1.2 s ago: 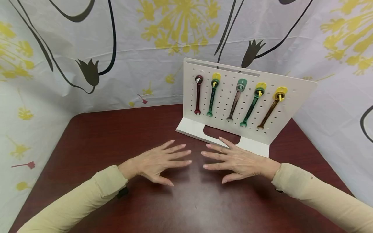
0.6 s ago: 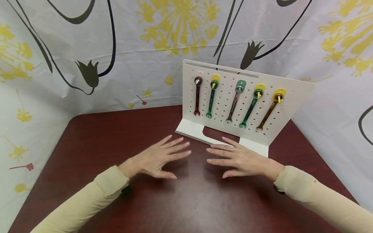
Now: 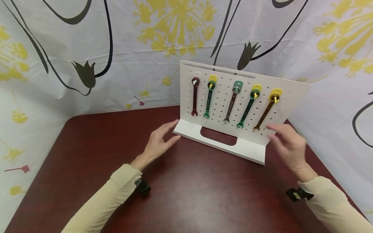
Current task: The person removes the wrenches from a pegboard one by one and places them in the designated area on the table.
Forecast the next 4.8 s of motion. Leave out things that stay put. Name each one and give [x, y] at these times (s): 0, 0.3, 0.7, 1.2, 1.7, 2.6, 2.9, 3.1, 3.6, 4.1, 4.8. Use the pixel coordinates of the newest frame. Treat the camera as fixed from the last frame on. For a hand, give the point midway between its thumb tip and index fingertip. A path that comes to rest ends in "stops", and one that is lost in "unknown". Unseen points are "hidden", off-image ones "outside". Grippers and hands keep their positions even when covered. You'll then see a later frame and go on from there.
red wrench: [195, 98] [195, 98] [195, 98] [195, 98] [195, 98] [197, 97] [197, 97] [197, 99] [197, 103] [195, 107] [191, 108]
left hand: [182, 129] [181, 119] [186, 112] [192, 105] [195, 100] [200, 97] [200, 98] [201, 99] [201, 102] [199, 106] [194, 106]
right hand: [271, 130] [300, 115] [292, 113] [287, 114] stops

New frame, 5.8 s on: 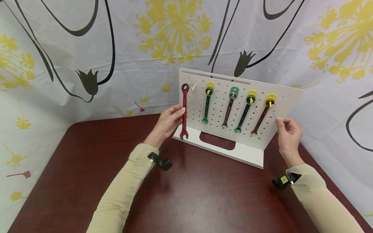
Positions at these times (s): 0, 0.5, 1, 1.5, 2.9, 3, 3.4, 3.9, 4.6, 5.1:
red wrench: [185, 111] [171, 121] [161, 135] [157, 139] stops
left hand: [187, 108] [174, 118] [164, 130] [160, 134] [159, 138] [159, 138] [158, 139] [157, 136] [177, 124] [194, 118]

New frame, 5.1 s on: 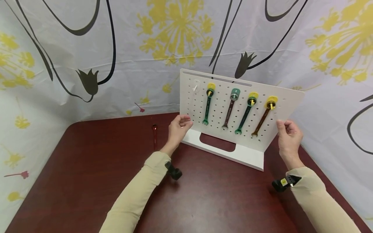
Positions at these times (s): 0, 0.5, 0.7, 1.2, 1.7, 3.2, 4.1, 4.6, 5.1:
green wrench: [207, 107] [207, 107] [207, 107] [207, 107] [208, 107] [209, 112] [208, 116] stops
left hand: [194, 119] [204, 114] [206, 112] [209, 110] [211, 109] [213, 114] [210, 118] stops

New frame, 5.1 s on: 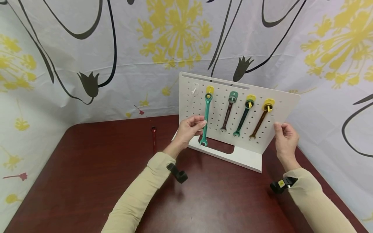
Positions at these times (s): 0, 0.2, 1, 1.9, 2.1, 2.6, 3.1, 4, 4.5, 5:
green wrench: [206, 119] [206, 119] [190, 124] [159, 136] [153, 138] [145, 142] stops
left hand: [209, 120] [208, 120] [193, 125] [162, 136] [156, 137] [148, 140] [147, 141] [147, 143] stops

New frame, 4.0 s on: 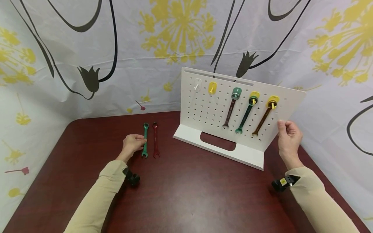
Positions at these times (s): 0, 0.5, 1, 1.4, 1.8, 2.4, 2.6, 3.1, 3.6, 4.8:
left hand: [149, 139] [148, 140] [148, 141] [148, 141] [148, 141] [148, 132] [154, 128] [180, 122] [201, 121] [228, 115]

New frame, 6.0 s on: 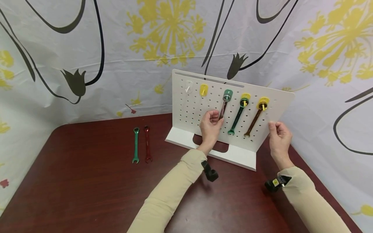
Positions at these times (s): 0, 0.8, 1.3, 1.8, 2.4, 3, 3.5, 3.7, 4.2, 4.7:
silver wrench: [222, 113] [223, 114] [223, 116] [223, 119] [223, 121] [221, 125] stops
left hand: [224, 116] [224, 116] [226, 118] [226, 121] [225, 124] stops

